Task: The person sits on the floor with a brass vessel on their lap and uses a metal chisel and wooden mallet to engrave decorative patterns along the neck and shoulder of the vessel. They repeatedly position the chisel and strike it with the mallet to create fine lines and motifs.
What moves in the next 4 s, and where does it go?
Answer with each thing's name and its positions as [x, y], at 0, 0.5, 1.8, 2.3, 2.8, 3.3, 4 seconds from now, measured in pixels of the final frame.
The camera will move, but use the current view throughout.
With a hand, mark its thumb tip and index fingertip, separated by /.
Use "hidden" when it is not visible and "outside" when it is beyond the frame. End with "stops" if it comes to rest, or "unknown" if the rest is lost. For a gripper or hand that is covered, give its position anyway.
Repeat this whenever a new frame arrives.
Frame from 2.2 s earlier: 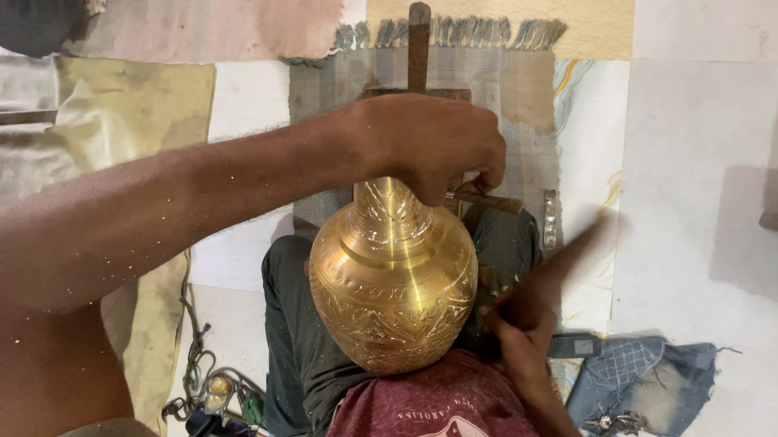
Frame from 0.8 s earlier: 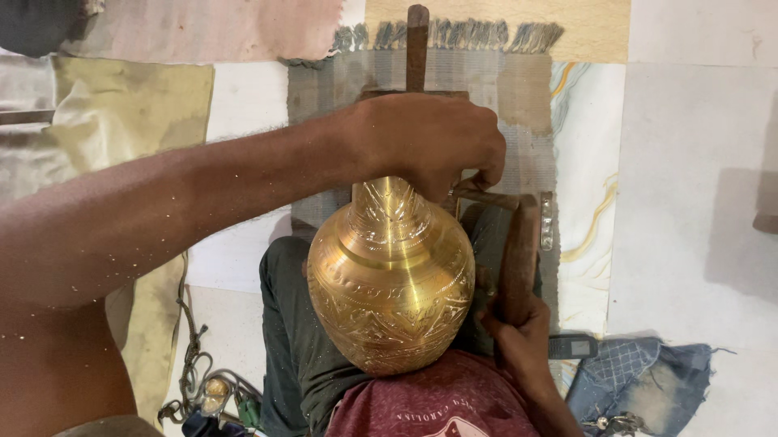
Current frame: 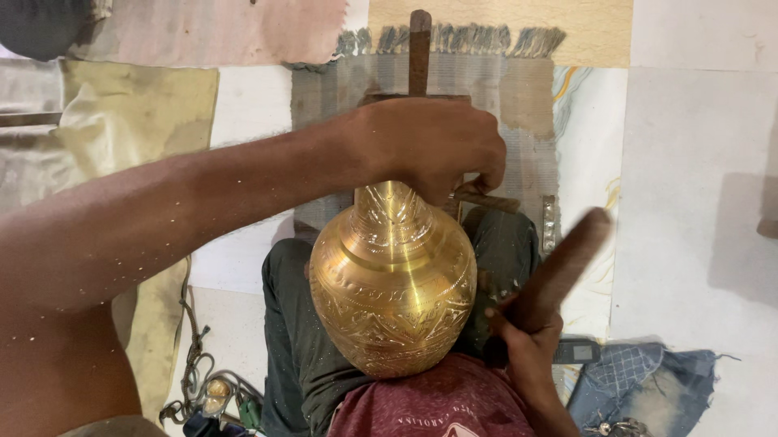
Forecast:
metal chisel: [484, 200] [485, 197] [403, 186] [414, 199] [411, 199] hidden hidden
wooden mallet stick: [556, 277] [542, 274] [565, 234] [512, 159] [424, 97] [384, 158] [397, 171]
left hand: [445, 188]/[468, 187] [445, 203]/[468, 185] [394, 219]/[392, 170] [383, 236]/[396, 184] [380, 234]/[389, 196] [377, 230]/[393, 195] [379, 226]/[390, 187]
right hand: [493, 314]/[505, 306] [494, 308]/[504, 303] [508, 309]/[529, 288] [542, 270]/[567, 229] [538, 249]/[550, 204] [536, 252]/[534, 211] [552, 231]/[544, 203]

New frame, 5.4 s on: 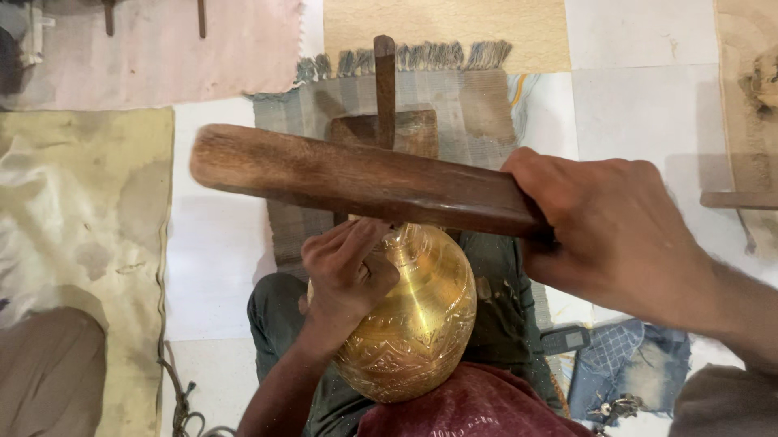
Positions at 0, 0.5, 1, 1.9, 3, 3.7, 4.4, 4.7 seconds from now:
wooden mallet stick: [371, 182] [370, 189] [372, 198] [340, 105] [459, 162] [475, 96] [407, 112] [385, 167]
left hand: [371, 247]/[383, 225] [372, 240]/[390, 215] [366, 247]/[387, 204] [368, 246]/[380, 216] [374, 229]/[391, 184] [373, 229]/[381, 183] [364, 216]/[387, 186] [372, 227]/[385, 192]
right hand: [528, 230]/[521, 195] [527, 229]/[520, 197] [530, 234]/[515, 195] [519, 224]/[520, 185] [576, 249]/[579, 200] [516, 211]/[533, 166] [532, 223]/[530, 162] [551, 242]/[542, 190]

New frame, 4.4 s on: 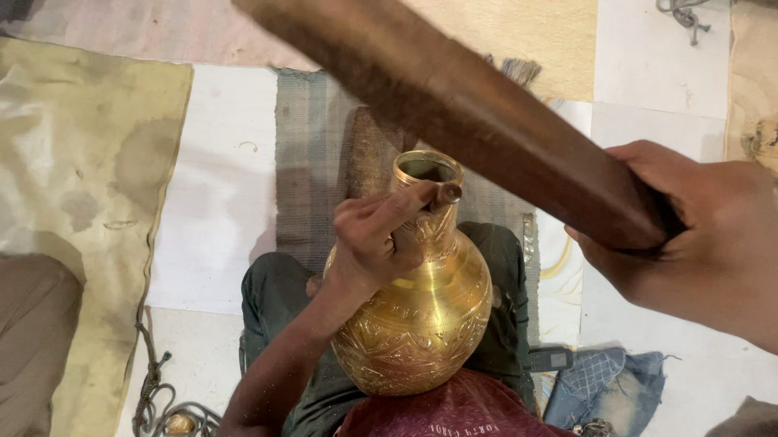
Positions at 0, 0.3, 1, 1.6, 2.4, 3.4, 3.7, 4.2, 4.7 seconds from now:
metal chisel: [442, 198] [444, 197] [449, 195] [430, 208] [435, 201] [443, 190] [433, 198] [443, 190] [432, 192]
wooden mallet stick: [468, 112] [430, 163] [436, 102] [435, 168] [441, 150] [433, 103] [447, 153] [431, 106] [439, 136]
left hand: [401, 209]/[433, 182] [408, 220]/[432, 187] [402, 216]/[433, 180] [407, 226]/[432, 180] [402, 216]/[431, 175] [400, 209]/[428, 172] stops
right hand: [577, 239]/[584, 179] [588, 260]/[586, 209] [578, 243]/[585, 189] [581, 253]/[582, 210] [589, 257]/[583, 198] [569, 232]/[580, 180] [583, 246]/[589, 205] [573, 233]/[587, 189] [585, 240]/[583, 186]

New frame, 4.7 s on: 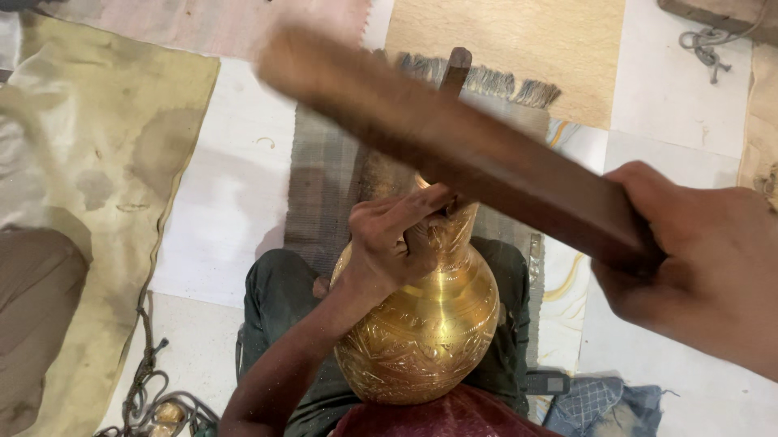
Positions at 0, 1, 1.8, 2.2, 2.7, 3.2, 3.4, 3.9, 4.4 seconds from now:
engraved brass vase: [418, 302] [415, 300] [414, 300] [412, 299] [411, 298] [410, 297] [408, 297] [408, 298] [404, 292]
metal chisel: [451, 206] [463, 197] [466, 192] [452, 200] [463, 192] [453, 199] [465, 190] [456, 196] [386, 137]
wooden mallet stick: [462, 152] [477, 136] [484, 113] [475, 157] [491, 142] [487, 162] [494, 124] [462, 137] [658, 95]
left hand: [412, 219]/[446, 185] [419, 210]/[452, 181] [419, 202]/[456, 172] [421, 197]/[457, 171] [424, 193]/[458, 175] [420, 197]/[453, 173] [429, 189]/[458, 175] [419, 192]/[450, 177] [401, 167]/[392, 130]
right hand: [601, 268]/[602, 213] [594, 249]/[601, 209] [614, 250]/[624, 199] [618, 259]/[618, 214] [609, 246]/[614, 197] [626, 251]/[616, 210] [617, 242]/[626, 195] [603, 245]/[606, 194] [550, 231]/[559, 224]

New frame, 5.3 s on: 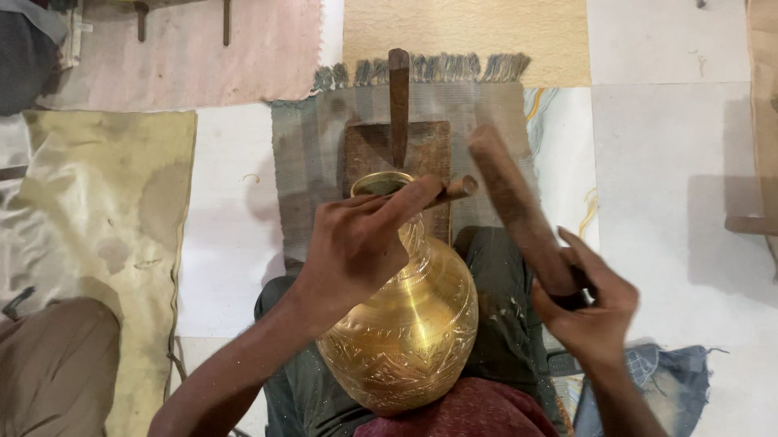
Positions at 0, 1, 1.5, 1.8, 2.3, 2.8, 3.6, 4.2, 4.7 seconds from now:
engraved brass vase: [396, 306] [395, 304] [388, 307] [386, 310] [380, 309] [367, 310] [363, 312] [351, 308] [350, 304]
metal chisel: [447, 193] [422, 197] [438, 194] [430, 192] [414, 197] [408, 189] [427, 182] [405, 182] [408, 186]
wooden mallet stick: [526, 218] [488, 186] [551, 165] [512, 184] [500, 186] [508, 175] [595, 177] [605, 183] [638, 185]
left hand: [396, 231]/[429, 179] [388, 219]/[412, 184] [392, 203]/[424, 184] [392, 200]/[420, 184] [386, 194]/[423, 179] [385, 189]/[412, 171] [390, 188]/[411, 171] [391, 189]/[390, 169] [387, 184]/[391, 172]
right hand: [542, 277]/[564, 230] [566, 265]/[568, 213] [563, 247]/[580, 186] [566, 245]/[570, 178] [572, 249]/[581, 178] [590, 239]/[600, 170] [635, 254]/[624, 165] [699, 250]/[674, 175] [708, 249]/[680, 182]

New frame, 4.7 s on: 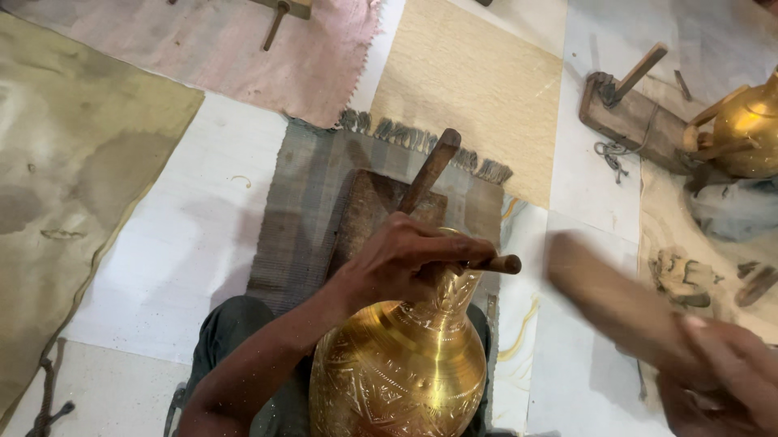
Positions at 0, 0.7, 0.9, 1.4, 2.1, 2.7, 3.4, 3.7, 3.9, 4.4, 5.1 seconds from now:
engraved brass vase: [402, 356] [398, 349] [397, 348] [397, 343] [395, 339] [392, 338] [389, 336] [388, 337] [386, 334] [407, 346] [403, 375]
metal chisel: [490, 263] [483, 262] [469, 254] [472, 255] [463, 253] [445, 241] [438, 238] [436, 243] [427, 228] [373, 217] [398, 262]
wooden mallet stick: [630, 312] [658, 317] [601, 294] [647, 297] [621, 274] [620, 249] [609, 229] [628, 203] [590, 238] [533, 339] [473, 412]
left hand: [461, 254]/[486, 249] [452, 254]/[478, 243] [453, 252]/[471, 237] [446, 253]/[469, 235] [434, 248]/[459, 237] [435, 237]/[452, 229] [434, 230]/[451, 222] [428, 236]/[445, 224] [421, 211]/[430, 204] [384, 230]/[382, 195] [404, 273]/[418, 221]
right hand: [667, 371]/[667, 320] [680, 368]/[687, 321] [676, 362]/[682, 315] [674, 352]/[679, 308] [666, 335]/[669, 297] [658, 319]/[661, 288] [646, 303]/[649, 279] [641, 299]/[643, 276] [641, 296]/[646, 277] [484, 372]/[485, 373] outside/[455, 434]

